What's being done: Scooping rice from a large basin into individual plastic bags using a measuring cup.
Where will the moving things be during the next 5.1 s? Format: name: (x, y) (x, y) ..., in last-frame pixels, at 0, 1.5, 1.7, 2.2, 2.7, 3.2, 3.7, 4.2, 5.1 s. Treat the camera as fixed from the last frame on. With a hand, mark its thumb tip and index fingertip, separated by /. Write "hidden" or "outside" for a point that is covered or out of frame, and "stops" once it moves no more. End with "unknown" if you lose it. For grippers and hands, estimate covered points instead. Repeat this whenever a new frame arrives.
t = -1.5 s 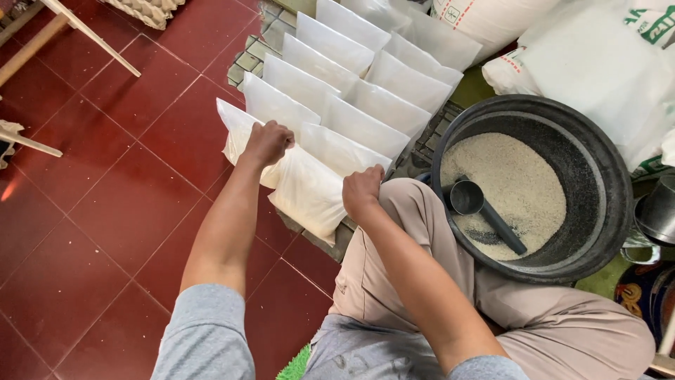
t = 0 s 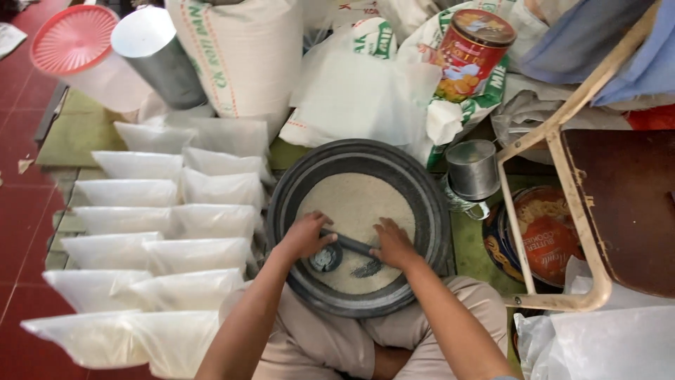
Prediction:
empty clear plastic bag: (364, 97) (350, 88) (326, 75) (362, 127) (354, 217) (350, 236) (345, 243) (340, 241) (301, 188)
left hand: (335, 237)/(331, 225) (339, 231)/(330, 225) (338, 232)/(332, 224) (276, 186)/(339, 173) (258, 182)/(267, 198) (245, 184)/(256, 192) (224, 178)/(232, 206) (244, 186)/(243, 211) (182, 137)/(188, 160)
right hand: (374, 251)/(376, 226) (391, 110)/(395, 112) (379, 66)/(382, 69) (440, 122)/(438, 122) (464, 198)/(460, 205) (445, 220)/(441, 221) (435, 236)/(440, 222) (452, 194)/(453, 190) (388, 236)/(386, 225)

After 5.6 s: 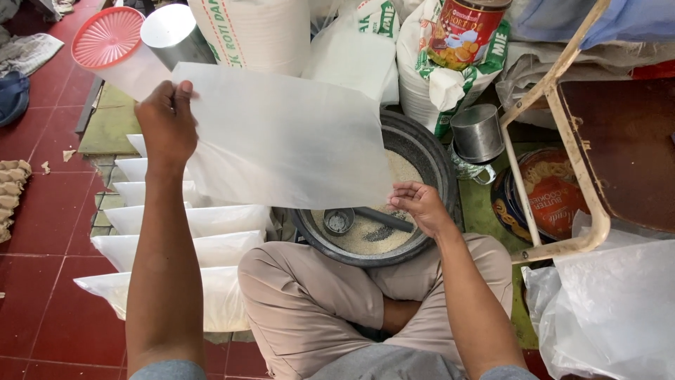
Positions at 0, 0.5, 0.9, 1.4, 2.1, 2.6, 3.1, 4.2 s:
empty clear plastic bag: (283, 137) (281, 136) (280, 135) (281, 132) (275, 127) (265, 172) (248, 182) (206, 203)
larger steel measuring cup: (477, 133) (477, 133) (477, 133) (477, 133) (477, 133) (477, 133) (477, 133) (466, 125)
left hand: (187, 79)/(194, 101) (185, 72)/(193, 95) (194, 71)/(197, 91) (196, 65)/(197, 86) (189, 57)/(192, 76) (185, 100)/(191, 118) (156, 120)/(162, 137) (116, 185)/(96, 182)
right hand: (394, 201)/(395, 186) (380, 209)/(382, 189) (387, 202)/(387, 192) (386, 208)/(385, 195) (398, 206)/(398, 197) (340, 169)/(342, 166) (343, 148)/(345, 149) (445, 146)/(480, 118)

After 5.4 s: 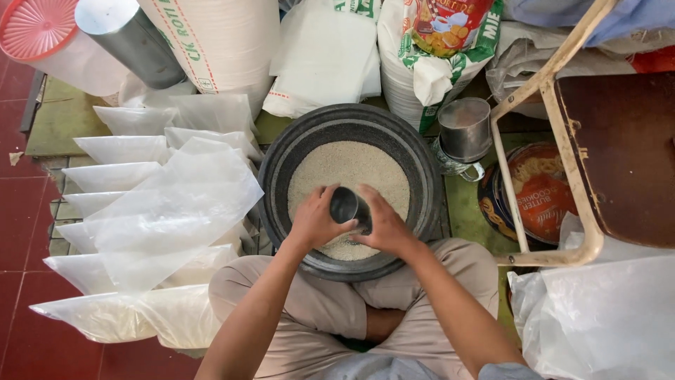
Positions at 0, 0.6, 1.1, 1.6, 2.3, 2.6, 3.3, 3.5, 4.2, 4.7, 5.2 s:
black basin of rice: (350, 192) (350, 192) (350, 192) (350, 192) (350, 192) (350, 192) (350, 192) (350, 192) (347, 200) (352, 194) (349, 167)
gray plastic pipe: hidden (361, 220) (357, 227) (340, 202) (350, 204) (406, 163) (488, 215) (486, 217) (492, 224) stops
small dark metal cup: (348, 208) (465, 176) (468, 198) (469, 206) stops
left hand: (355, 221)/(337, 185) (329, 224)/(334, 207) (323, 227)/(323, 220) (300, 216)/(303, 201) (342, 214)/(351, 184) (310, 195)/(297, 161) (309, 216)/(303, 199) (308, 218)/(303, 199) (272, 209)/(254, 202) (266, 201)/(255, 201) (256, 191)/(255, 199)
right hand: (345, 239)/(359, 187) (441, 184)/(490, 158) (451, 208)/(483, 187) (429, 209)/(431, 181) (347, 216)/(352, 206) (424, 209)/(435, 203) (490, 229)/(510, 223) (487, 232)/(518, 218) (430, 197)/(442, 193) (433, 197)/(444, 194) (441, 174)/(446, 175)

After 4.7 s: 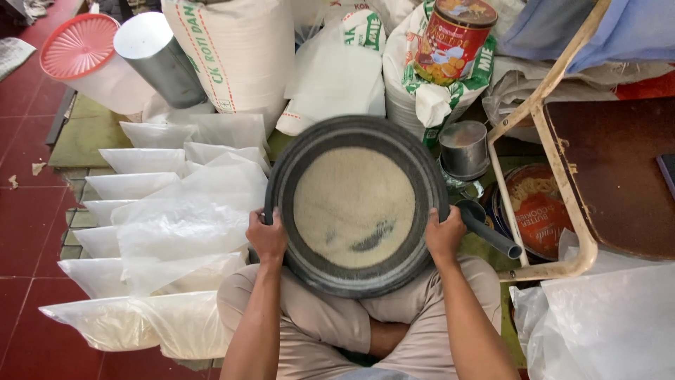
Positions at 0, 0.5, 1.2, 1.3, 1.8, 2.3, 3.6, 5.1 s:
black basin of rice: (356, 206) (354, 180) (353, 178) (354, 178) (358, 185) (358, 201) (355, 214) (354, 211)
gray plastic pipe: (490, 235) (490, 235) (490, 235) (490, 235) (490, 235) (490, 235) (490, 235) (350, 224)
left hand: (274, 212)/(264, 212) (267, 200)/(265, 209) (268, 195)/(265, 201) (266, 199)/(265, 206) (272, 201)/(262, 204) (272, 209)/(272, 215) (276, 208)/(264, 214) (331, 236)/(330, 204)
right hand: (434, 210)/(445, 208) (441, 188)/(445, 190) (435, 184)/(443, 185) (440, 189)/(448, 189) (445, 199)/(448, 200) (439, 206)/(448, 204) (430, 212)/(445, 209) (372, 243)/(367, 227)

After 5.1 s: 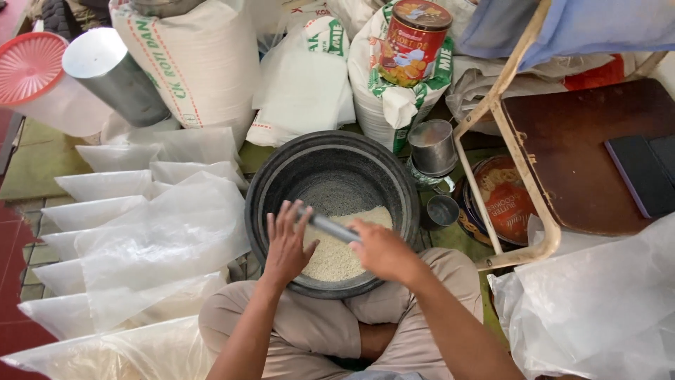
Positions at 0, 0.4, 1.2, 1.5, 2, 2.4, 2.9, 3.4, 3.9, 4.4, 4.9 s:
gray plastic pipe: (331, 227) (313, 241) (302, 236) (300, 234) (301, 234) (309, 231) (273, 180) (255, 175) (156, 208) (165, 215) (163, 228)
small dark metal cup: (441, 211) (441, 211) (441, 211) (441, 211) (441, 211) (441, 211) (442, 209) (446, 204) (374, 198) (338, 214) (320, 223)
larger steel measuring cup: (432, 147) (431, 137) (381, 139) (322, 187) (335, 179) stops
left hand: (314, 240)/(311, 208) (290, 234)/(295, 224) (285, 230)/(288, 219) (284, 229)/(285, 218) (281, 227)/(283, 216) (286, 229)/(287, 220) (282, 211)/(270, 206) (269, 210)/(255, 204) (171, 233)/(154, 235) (176, 231)/(150, 231) (325, 246)/(312, 196)
right hand: (354, 244)/(348, 229) (413, 156)/(445, 124) (357, 163)/(404, 111) (341, 158)/(337, 181) (357, 178)/(339, 198) (392, 179)/(393, 178) (424, 216)/(458, 188) (432, 211)/(458, 186) (370, 211)/(386, 168) (333, 232)/(341, 189) (313, 247)/(322, 198)

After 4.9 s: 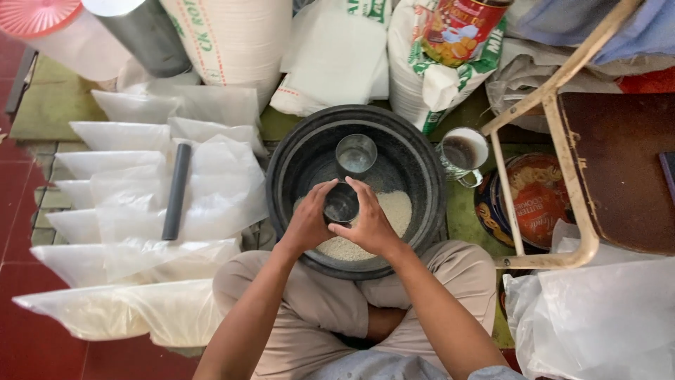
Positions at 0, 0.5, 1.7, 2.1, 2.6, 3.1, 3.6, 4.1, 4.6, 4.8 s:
small dark metal cup: (340, 204) (312, 174) stops
green patterned enamel mug: (463, 152) (458, 148) (372, 192) (356, 212) (391, 189) (388, 194) (375, 210) (363, 220) (360, 235) (361, 233)
left hand: (343, 229)/(336, 176) (320, 191)/(304, 151) (345, 209)/(335, 184) (331, 212)/(336, 194) (324, 220)/(314, 201) (327, 205)/(312, 203) (325, 209)/(317, 215) (327, 228)/(333, 233) (346, 224)/(342, 228) (357, 231)/(351, 233)
right hand: (332, 230)/(347, 179) (461, 162)/(480, 168) (381, 220)/(396, 228) (354, 229)/(382, 180) (387, 218)/(377, 181) (370, 222)/(378, 183) (351, 226)/(375, 198) (343, 237)/(363, 209) (366, 233)/(364, 208) (372, 221)/(373, 210)

